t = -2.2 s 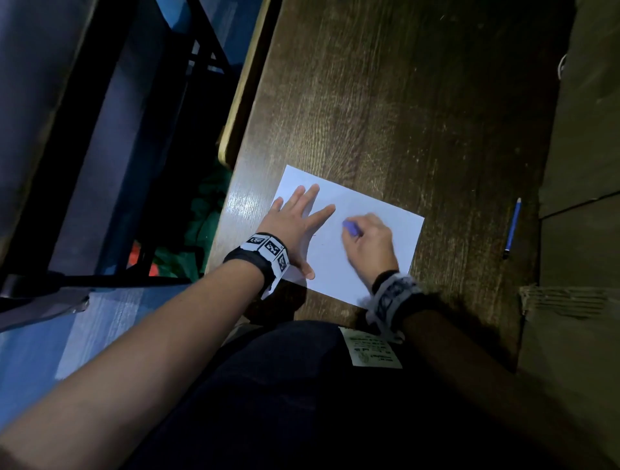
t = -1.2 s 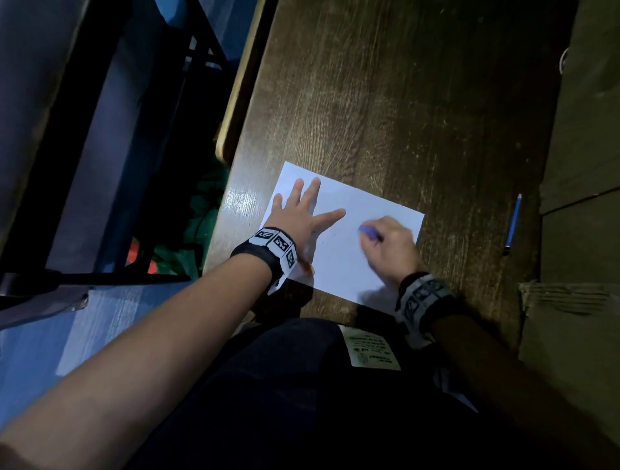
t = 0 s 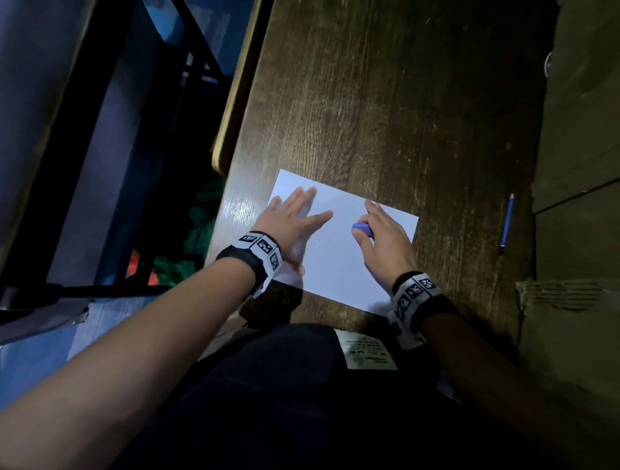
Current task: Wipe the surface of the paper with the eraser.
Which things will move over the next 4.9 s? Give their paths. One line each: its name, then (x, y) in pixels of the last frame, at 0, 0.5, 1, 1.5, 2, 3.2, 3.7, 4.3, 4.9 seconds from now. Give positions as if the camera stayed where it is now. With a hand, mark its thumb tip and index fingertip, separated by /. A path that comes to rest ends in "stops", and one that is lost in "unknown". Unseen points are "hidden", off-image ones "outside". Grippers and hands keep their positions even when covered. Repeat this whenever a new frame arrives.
purple eraser: (362, 229) (353, 246) (356, 255) (356, 220) (350, 219) (335, 255) (363, 214) (337, 269) (371, 211)
white sheet of paper: (329, 239) (332, 257) (327, 255) (322, 238) stops
left hand: (303, 270)/(328, 206) (327, 291)/(310, 221) (299, 239)/(310, 196) (308, 271)/(328, 195) (309, 268)/(335, 197) (305, 268)/(332, 198) (330, 280)/(344, 209) stops
right hand: (358, 230)/(358, 227) (349, 247)/(351, 248) (353, 254)/(363, 254) (354, 222)/(352, 225) (348, 221)/(348, 222) (334, 257)/(334, 258) (358, 216)/(359, 215) (339, 269)/(339, 272) (369, 212)/(367, 212)

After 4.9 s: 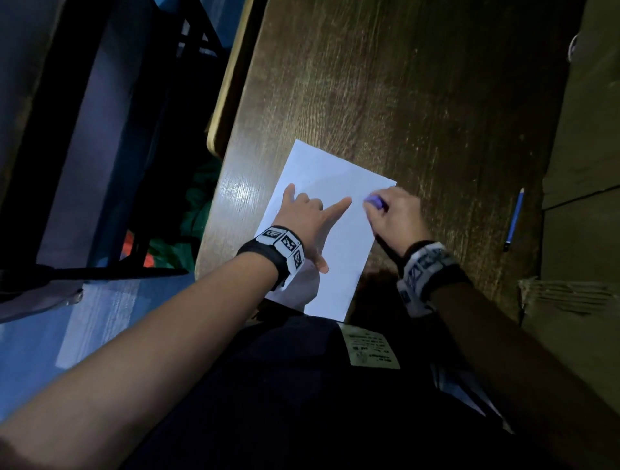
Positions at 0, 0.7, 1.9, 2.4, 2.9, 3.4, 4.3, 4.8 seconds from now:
purple eraser: (374, 202) (346, 230) (359, 211) (368, 197) (344, 237) (336, 252) (344, 202) (316, 251)
left hand: (330, 273)/(346, 197) (330, 270)/(346, 196) (329, 271)/(346, 196) (330, 272)/(346, 196) (330, 272)/(347, 196) (329, 272)/(346, 195) (305, 265)/(324, 189) (306, 264)/(324, 188)
right hand: (372, 203)/(370, 203) (343, 232)/(343, 238) (355, 211)/(354, 217) (364, 198)/(363, 200) (343, 239)/(341, 241) (334, 254)/(334, 258) (341, 203)/(341, 207) (317, 255)/(317, 259)

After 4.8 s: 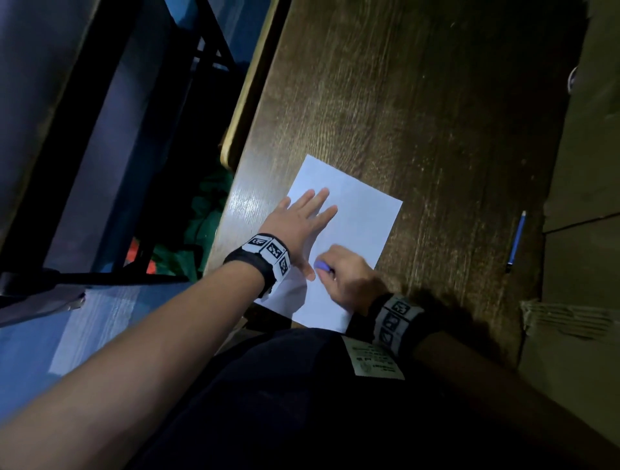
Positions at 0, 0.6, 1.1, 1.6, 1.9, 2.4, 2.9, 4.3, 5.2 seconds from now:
purple eraser: (323, 266) (361, 202) (330, 250) (330, 255) (321, 273) (336, 247) (364, 205) (384, 212) (390, 241)
white sheet of paper: (327, 243) (327, 243) (327, 243) (327, 243) (327, 243) (327, 243) (327, 243) (327, 247) (320, 218)
left hand: (312, 278)/(332, 204) (313, 282)/(333, 203) (311, 282)/(333, 203) (311, 284)/(333, 203) (310, 283)/(333, 203) (310, 285)/(333, 203) (312, 285)/(334, 203) (349, 280)/(343, 208) (335, 250)/(349, 215)
right hand: (324, 269)/(323, 273) (359, 201)/(358, 208) (328, 254)/(327, 257) (328, 257)/(330, 262) (320, 273)/(321, 278) (333, 247)/(334, 255) (360, 205)/(359, 211) (378, 214)/(379, 213) (379, 239)/(384, 243)

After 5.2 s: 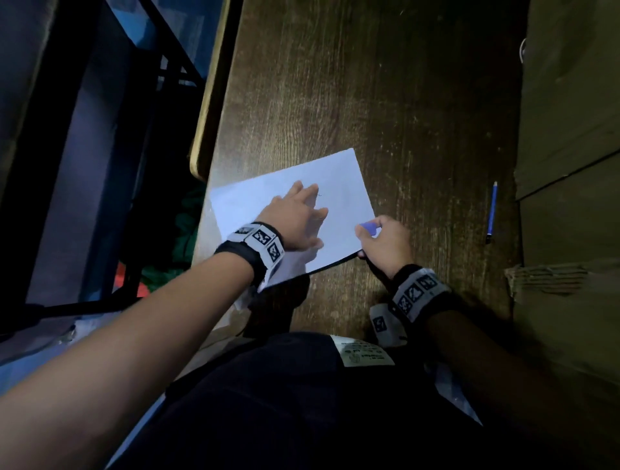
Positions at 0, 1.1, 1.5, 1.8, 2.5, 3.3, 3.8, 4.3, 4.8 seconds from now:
purple eraser: (369, 228) (335, 181) (340, 182) (325, 220) (325, 220) (321, 233) (325, 227) (336, 179) (329, 200)
left hand: (316, 244)/(325, 208) (311, 273)/(310, 190) (306, 273)/(314, 189) (298, 272)/(316, 188) (312, 248)/(315, 180) (311, 249)/(315, 179) (310, 250)/(316, 179) (310, 257)/(317, 180) (310, 258)/(315, 178)
right hand: (358, 228)/(364, 231) (331, 183)/(330, 185) (335, 183)/(333, 184) (322, 219)/(323, 224) (321, 221)/(321, 226) (317, 236)/(316, 238) (322, 228)/(321, 231) (332, 180)/(332, 185) (324, 201)/(323, 202)

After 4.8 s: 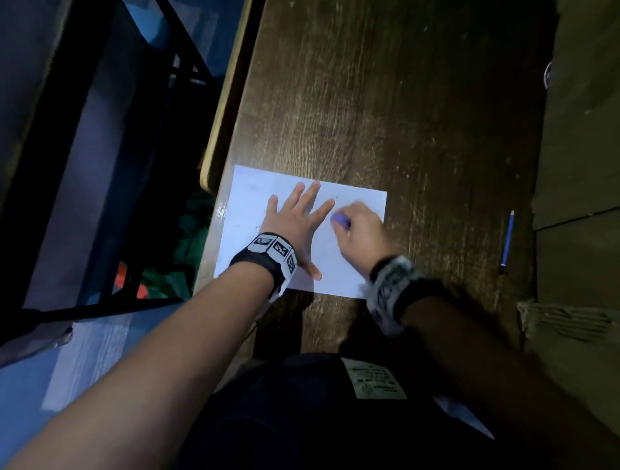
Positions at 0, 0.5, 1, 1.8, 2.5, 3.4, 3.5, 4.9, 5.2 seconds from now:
purple eraser: (341, 220) (334, 270) (338, 242) (339, 257) (343, 236) (333, 260) (345, 222) (339, 236) (368, 199)
right hand: (336, 221)/(335, 222) (332, 270)/(333, 270) (334, 244)/(335, 247) (335, 260)/(335, 261) (340, 237)/(339, 236) (330, 261)/(329, 261) (341, 222)/(340, 224) (334, 238)/(334, 239) (363, 200)/(361, 200)

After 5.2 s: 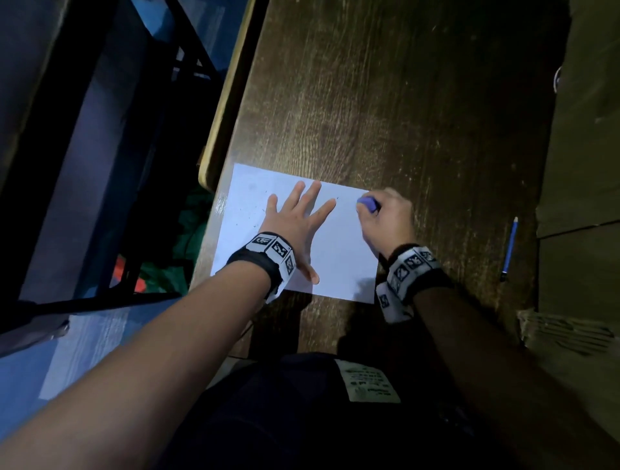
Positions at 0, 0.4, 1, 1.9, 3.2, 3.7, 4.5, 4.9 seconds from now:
purple eraser: (368, 204) (366, 201) (337, 266) (369, 238) (317, 274) (332, 224) (340, 212) (345, 208)
white sheet of paper: (301, 233) (301, 233) (301, 233) (303, 230) (312, 224) stops
left hand: (315, 284)/(328, 197) (316, 284)/(329, 197) (315, 282)/(329, 196) (275, 252)/(323, 219) (305, 291)/(315, 204) stops
right hand: (363, 204)/(361, 204) (362, 199)/(360, 198) (336, 266)/(336, 266) (366, 241)/(365, 239) (313, 275)/(312, 278) (328, 223)/(325, 226) (335, 213)/(333, 214) (340, 209)/(338, 211)

